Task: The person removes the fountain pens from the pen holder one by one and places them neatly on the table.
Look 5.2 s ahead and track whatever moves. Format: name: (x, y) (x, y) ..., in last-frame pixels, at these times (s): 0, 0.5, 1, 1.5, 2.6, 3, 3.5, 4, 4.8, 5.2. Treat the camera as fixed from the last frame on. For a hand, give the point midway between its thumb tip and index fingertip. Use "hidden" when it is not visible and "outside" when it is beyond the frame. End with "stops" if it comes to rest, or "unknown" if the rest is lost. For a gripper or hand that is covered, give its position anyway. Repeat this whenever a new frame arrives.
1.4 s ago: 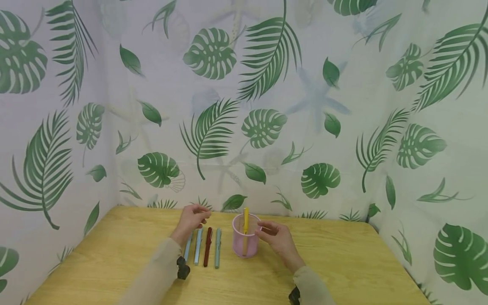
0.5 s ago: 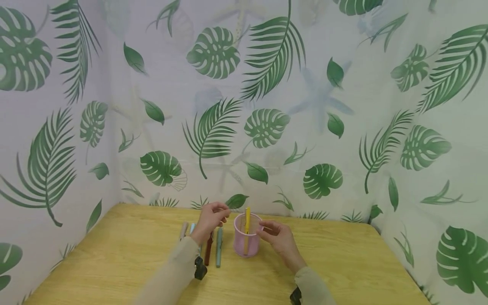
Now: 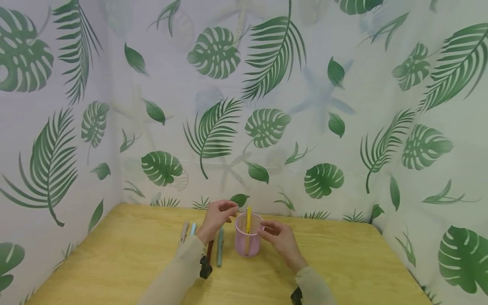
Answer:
yellow fountain pen: (248, 229) (248, 229) (248, 229) (248, 229) (247, 229) (246, 229) (247, 229) (245, 224) (239, 212) (235, 213)
left hand: (246, 202) (251, 202) (255, 202) (258, 203) (255, 202) (253, 202) (253, 205) (252, 201) (244, 187) (239, 185)

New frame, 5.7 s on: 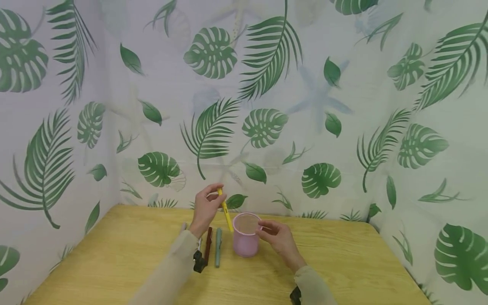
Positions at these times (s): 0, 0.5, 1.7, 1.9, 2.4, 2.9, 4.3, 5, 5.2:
yellow fountain pen: (226, 211) (217, 220) (195, 223) (193, 225) (188, 225) (182, 227) (171, 238) stops
left hand: (234, 187) (229, 195) (209, 201) (207, 201) (201, 202) (197, 205) (188, 219) stops

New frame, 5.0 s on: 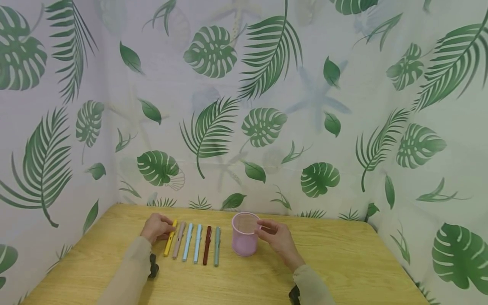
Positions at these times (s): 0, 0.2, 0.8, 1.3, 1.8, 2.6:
left hand: (187, 220) (187, 220) (189, 215) (200, 209) (211, 206) (228, 210)
right hand: (263, 219) (263, 219) (267, 217) (272, 217) (278, 220) (278, 219)

